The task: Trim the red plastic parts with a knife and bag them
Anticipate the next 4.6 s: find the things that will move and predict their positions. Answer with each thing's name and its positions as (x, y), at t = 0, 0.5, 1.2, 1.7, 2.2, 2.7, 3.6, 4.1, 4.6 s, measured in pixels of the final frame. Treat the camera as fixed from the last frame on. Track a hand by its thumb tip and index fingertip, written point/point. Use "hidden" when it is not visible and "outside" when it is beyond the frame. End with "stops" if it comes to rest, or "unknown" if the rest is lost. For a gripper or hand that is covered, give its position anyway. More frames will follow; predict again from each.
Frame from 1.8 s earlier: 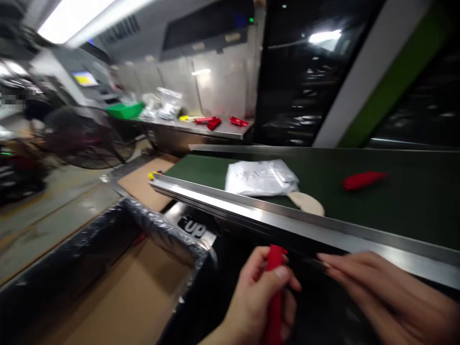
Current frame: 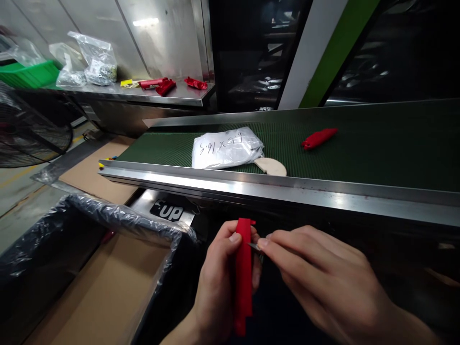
red plastic part: (243, 275) (236, 254) (247, 272) (252, 274) (250, 282) (251, 283) (256, 290) (258, 294) (258, 298)
craft knife with pale handle: (295, 257) (295, 287) (312, 242) (317, 241) (316, 243) (317, 244) (317, 245) (327, 243) (312, 246)
left hand: (239, 231)/(255, 238) (234, 218)/(245, 218) (269, 256)/(259, 242) (276, 261)/(267, 248) (266, 260)/(269, 249) (257, 261)/(273, 250) (259, 258)/(275, 257) (256, 249)/(287, 291) (257, 258)/(280, 281)
right hand: (288, 264)/(262, 249) (284, 289)/(255, 277) (301, 253)/(277, 234) (305, 255)/(282, 235) (308, 255)/(285, 236) (306, 257)/(283, 238) (307, 258)/(282, 245) (314, 256)/(289, 242) (299, 254)/(281, 237)

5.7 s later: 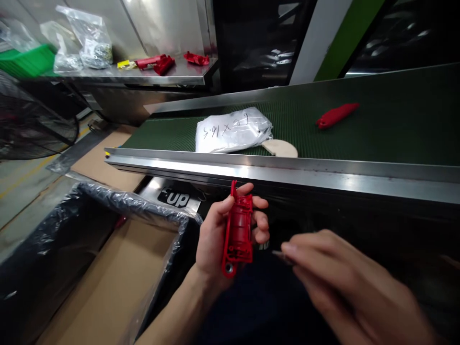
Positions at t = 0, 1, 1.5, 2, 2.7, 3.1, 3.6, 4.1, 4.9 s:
red plastic part: (239, 230) hidden hidden (198, 209) (243, 220) (243, 213) (257, 233) (250, 230) (290, 225)
craft knife with pale handle: (305, 265) (360, 177) (380, 145) stops
small clear plastic bag: hidden hidden (236, 132) (236, 147) (273, 216) (277, 219) (276, 227) (272, 228) (269, 209)
right hand: (307, 273)/(281, 252) (307, 132)/(295, 133) (237, 138)/(242, 138) (246, 145)/(245, 155) (287, 215)/(290, 227) (292, 216)/(279, 213) (281, 223)/(278, 228) (281, 228)/(284, 234) (333, 268)/(320, 258)

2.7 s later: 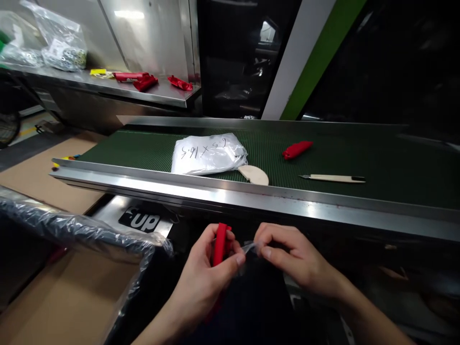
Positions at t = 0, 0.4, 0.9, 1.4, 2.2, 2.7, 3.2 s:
red plastic part: (219, 257) (220, 248) (233, 270) (226, 264) (265, 261) (249, 262) (230, 260)
small clear plastic bag: (249, 250) (253, 254) (252, 262) (249, 262) (246, 241) (233, 247) (206, 245)
left hand: (247, 250)/(234, 242) (246, 246)/(231, 242) (250, 268)/(239, 258) (238, 264)/(232, 253) (234, 241)/(230, 246) (228, 252)/(229, 251) (217, 272)/(224, 271)
right hand: (262, 250)/(265, 262) (267, 250)/(255, 247) (256, 256)/(254, 262) (257, 261)/(260, 267) (305, 309)/(293, 300) (276, 291)/(265, 289) (259, 291)/(247, 279)

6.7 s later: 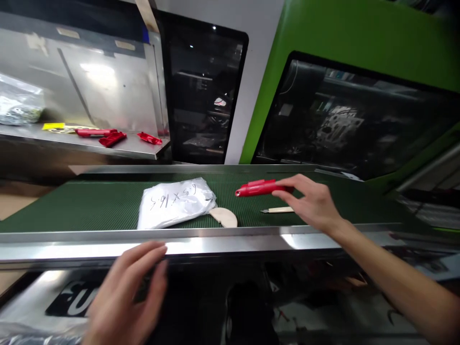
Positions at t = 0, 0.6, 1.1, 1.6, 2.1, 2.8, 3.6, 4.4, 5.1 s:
red plastic part: (263, 188) (231, 278) outside outside outside outside outside outside outside
craft knife with pale handle: (282, 210) (287, 209) (292, 208) (271, 302) (272, 313) (270, 315) outside (269, 312) (282, 279)
left hand: (179, 265)/(187, 242) (250, 288)/(240, 250) (220, 309)/(229, 297) outside/(230, 336) outside/(230, 341) outside (205, 341)/(214, 326) outside/(216, 343) outside
right hand: (277, 193)/(275, 190) (276, 235)/(267, 222) (282, 216)/(274, 210) (268, 318)/(239, 302) (265, 332)/(241, 318) (265, 334)/(238, 320) outside (263, 344)/(234, 329) (269, 302)/(249, 287)

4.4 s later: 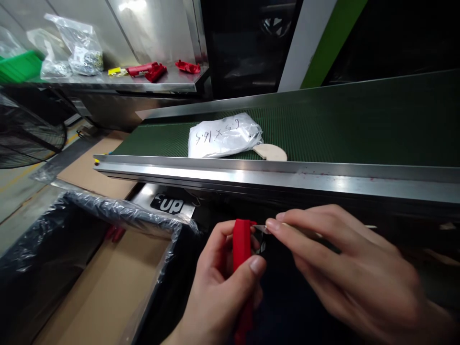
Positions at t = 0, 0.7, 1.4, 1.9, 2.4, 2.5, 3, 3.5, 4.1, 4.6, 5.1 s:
red plastic part: (242, 276) (250, 276) (253, 284) (262, 295) (249, 306) (250, 308) (271, 320) (230, 236) (229, 231) (206, 227) (206, 237)
craft knife with pale handle: (313, 230) (339, 207) (311, 246) (328, 223) (314, 231) (314, 232) (332, 226) (285, 279) (283, 265) (341, 140) (339, 138)
left hand: (265, 252)/(250, 237) (268, 271)/(262, 255) (262, 257)/(271, 246) (256, 273)/(289, 270) (248, 263)/(284, 292) (247, 265)/(282, 292) (260, 284)/(305, 318) (220, 198)/(240, 193) (216, 197)/(234, 191) (202, 197)/(209, 192) (205, 212)/(205, 212)
right hand: (300, 249)/(269, 229) (315, 222)/(291, 203) (307, 255)/(278, 240) (314, 237)/(292, 218) (323, 265)/(280, 251) (324, 266)/(281, 252) (324, 239)/(299, 226) (281, 297)/(252, 287) (270, 278)/(246, 271) (324, 143)/(313, 140) (233, 146)/(237, 146)

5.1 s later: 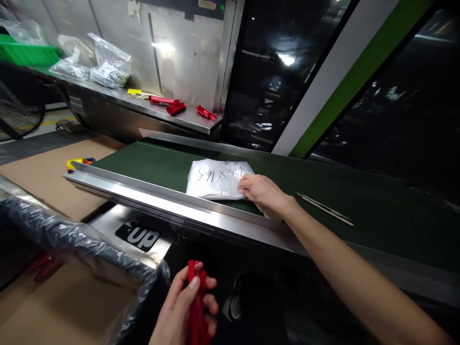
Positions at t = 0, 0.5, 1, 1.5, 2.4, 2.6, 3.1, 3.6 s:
red plastic part: (197, 305) (192, 309) (191, 309) (224, 193) (239, 192) (265, 293) (250, 300) (279, 316)
small clear plastic bag: hidden hidden hidden hidden (325, 216) (299, 284) (279, 321) hidden
left hand: (205, 270)/(198, 264) (197, 275)/(196, 268) (198, 276)/(196, 268) (231, 203)/(230, 198) (238, 205)/(241, 196) (293, 299)/(270, 260) (278, 308)/(261, 285) (264, 313)/(268, 273)
right hand: (236, 193)/(240, 192) (237, 187)/(241, 187) (229, 190)/(236, 190) (238, 180)/(242, 181) (348, 220)/(336, 208) (310, 282)/(307, 283) (276, 311)/(278, 320) (295, 331)/(283, 320)

